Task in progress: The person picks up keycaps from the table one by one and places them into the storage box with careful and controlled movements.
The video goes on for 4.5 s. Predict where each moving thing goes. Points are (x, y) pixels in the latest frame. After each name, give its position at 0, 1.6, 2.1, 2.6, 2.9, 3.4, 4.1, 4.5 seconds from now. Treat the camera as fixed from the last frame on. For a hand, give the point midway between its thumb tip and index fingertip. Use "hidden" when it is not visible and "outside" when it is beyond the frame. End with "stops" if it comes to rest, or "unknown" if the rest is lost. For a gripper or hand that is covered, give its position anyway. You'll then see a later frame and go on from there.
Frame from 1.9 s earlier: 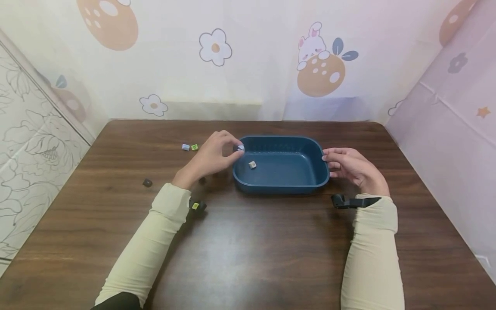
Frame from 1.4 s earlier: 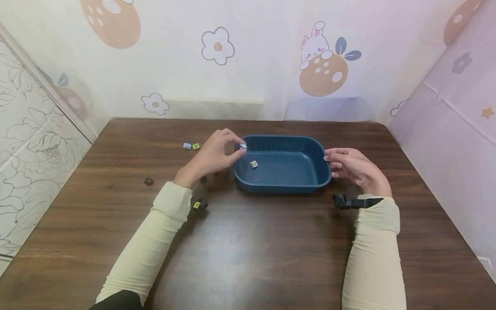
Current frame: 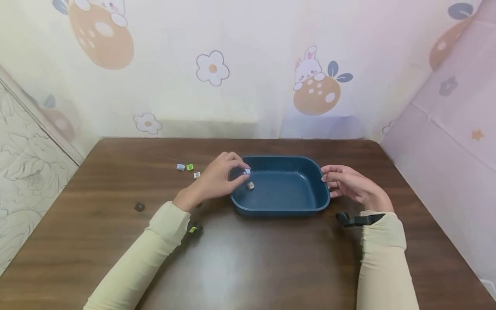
light blue keycap: (247, 172) (262, 200) stops
left hand: (256, 175) (252, 167) (239, 167) (226, 169) (210, 166) (202, 165) (192, 164) (188, 165)

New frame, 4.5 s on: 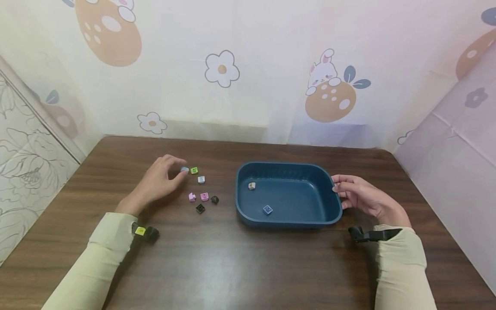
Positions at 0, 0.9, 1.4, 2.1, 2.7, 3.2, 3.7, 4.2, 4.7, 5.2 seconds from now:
light blue keycap: (184, 170) (184, 171) (185, 172) (185, 171) (188, 170) (192, 168) (192, 167) (196, 164) (208, 163) (220, 163)
left hand: (192, 168) (190, 172) (190, 173) (190, 174) (193, 172) (197, 171) (198, 170) (201, 168) (214, 167) (226, 166)

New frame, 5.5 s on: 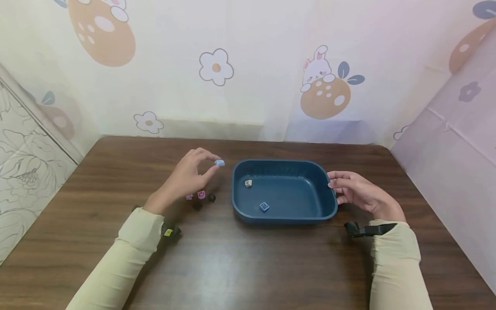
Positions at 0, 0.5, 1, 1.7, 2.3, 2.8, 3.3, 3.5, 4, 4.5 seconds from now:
light blue keycap: (220, 163) (223, 162) (227, 164) (237, 165) (241, 165) (240, 165) (240, 165) (241, 165) (255, 201) (255, 201)
left hand: (227, 166) (230, 166) (234, 168) (244, 168) (248, 168) (247, 169) stops

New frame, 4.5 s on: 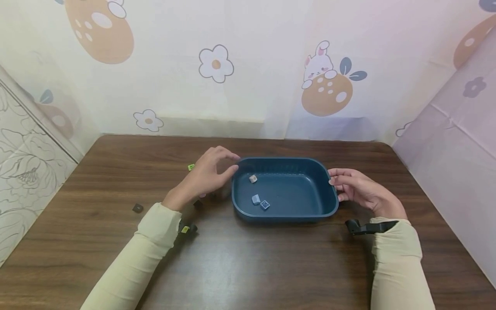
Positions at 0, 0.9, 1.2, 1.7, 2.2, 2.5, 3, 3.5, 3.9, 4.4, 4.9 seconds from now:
left hand: (245, 165) (233, 167) (225, 168) (215, 172) (206, 176) (203, 178) (195, 183) (189, 188) (187, 191) (186, 192) (191, 193)

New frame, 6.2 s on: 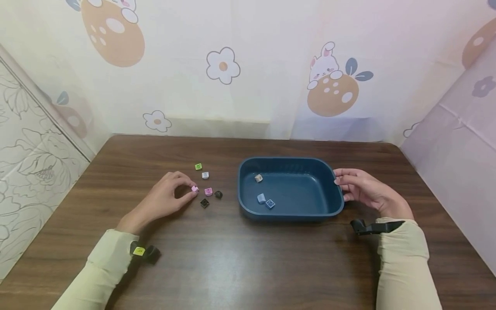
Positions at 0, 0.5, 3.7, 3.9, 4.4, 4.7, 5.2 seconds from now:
pink keycap: (195, 189) (199, 186) (210, 176) (211, 176) (215, 176) stops
left hand: (201, 193) (206, 188) (218, 180) (220, 180) (223, 179) stops

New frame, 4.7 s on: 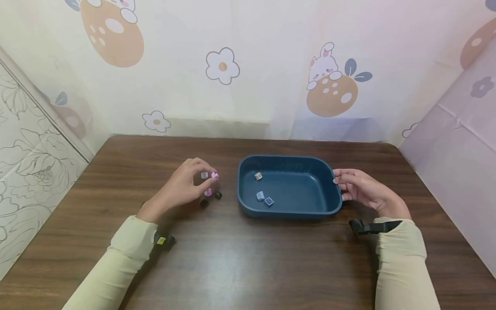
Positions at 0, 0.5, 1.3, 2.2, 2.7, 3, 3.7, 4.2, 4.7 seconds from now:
pink keycap: (215, 175) (217, 175) (218, 176) (223, 176) (224, 174) (226, 174) (231, 176) (232, 174) (238, 177)
left hand: (222, 179) (224, 179) (226, 179) (231, 180) (232, 177) (234, 178) (239, 180) (240, 178) (246, 180)

